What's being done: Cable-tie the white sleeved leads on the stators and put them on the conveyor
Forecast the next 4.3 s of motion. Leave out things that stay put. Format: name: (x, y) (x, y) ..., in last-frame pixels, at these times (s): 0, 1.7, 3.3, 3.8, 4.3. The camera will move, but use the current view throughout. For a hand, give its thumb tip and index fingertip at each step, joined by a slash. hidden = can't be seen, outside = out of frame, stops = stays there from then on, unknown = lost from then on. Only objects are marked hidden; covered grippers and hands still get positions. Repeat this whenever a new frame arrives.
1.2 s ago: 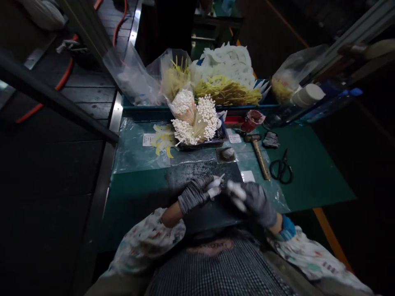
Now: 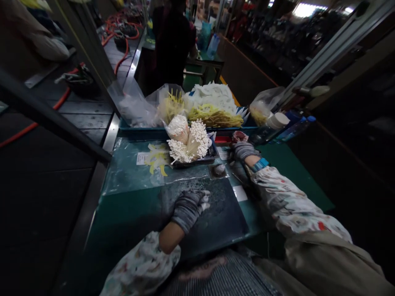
right hand: (225, 147)/(228, 143) (216, 201)/(216, 198) (214, 193)/(215, 185) (248, 170)/(253, 168) unknown

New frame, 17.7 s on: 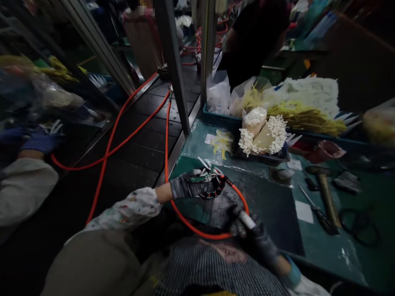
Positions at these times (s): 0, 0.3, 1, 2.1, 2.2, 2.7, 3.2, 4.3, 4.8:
stator with white sleeved leads and orange cable: (211, 183) (214, 183) (216, 183) (210, 180) (211, 180) (213, 180) (213, 183) (215, 188) (217, 190)
left hand: (203, 193)/(210, 191) (206, 194)/(209, 188) (240, 181)/(242, 170) (220, 143)/(213, 140) (221, 142)/(213, 139) unknown

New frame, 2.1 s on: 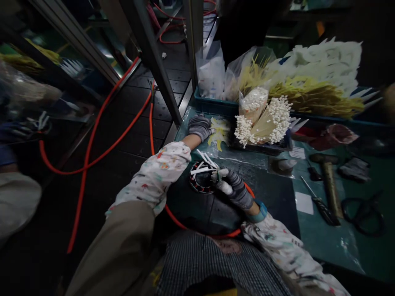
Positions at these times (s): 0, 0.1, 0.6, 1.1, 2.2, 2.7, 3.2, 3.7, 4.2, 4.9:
stator with white sleeved leads and orange cable: (202, 177) (203, 176) (205, 176) (208, 176) (209, 184) (211, 186) (218, 185) (216, 187) (226, 181) (220, 173)
right hand: (216, 181)/(213, 179) (216, 181)/(213, 179) (228, 176)/(223, 174) unknown

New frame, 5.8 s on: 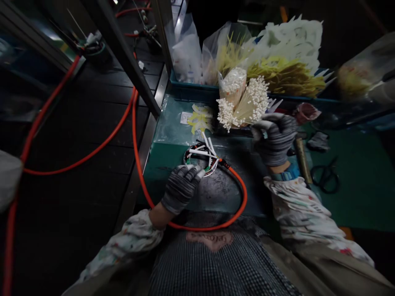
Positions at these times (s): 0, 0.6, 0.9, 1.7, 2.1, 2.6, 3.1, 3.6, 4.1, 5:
white cable tie: (246, 127) (220, 177) (217, 179) (205, 170) (208, 169) (207, 174) hidden hidden hidden hidden
white cable tie: hidden hidden hidden hidden hidden hidden hidden hidden (226, 130) (209, 187)
left hand: (195, 178)/(205, 172) (206, 176)/(204, 171) (207, 177)/(204, 172) (209, 176)/(208, 171) (208, 176)/(204, 174) (207, 175)/(206, 173) (205, 175)/(203, 172) (187, 174)/(192, 176) (200, 178)/(197, 173) (203, 182)/(199, 175)
right hand: (252, 126)/(253, 124) (254, 160)/(254, 160) (239, 188)/(237, 189) (202, 159)/(202, 161) (210, 167)/(207, 165) (208, 181)/(208, 179) (209, 150)/(205, 147) (204, 157)/(200, 148) (225, 133)/(227, 129) (226, 198)/(229, 209)

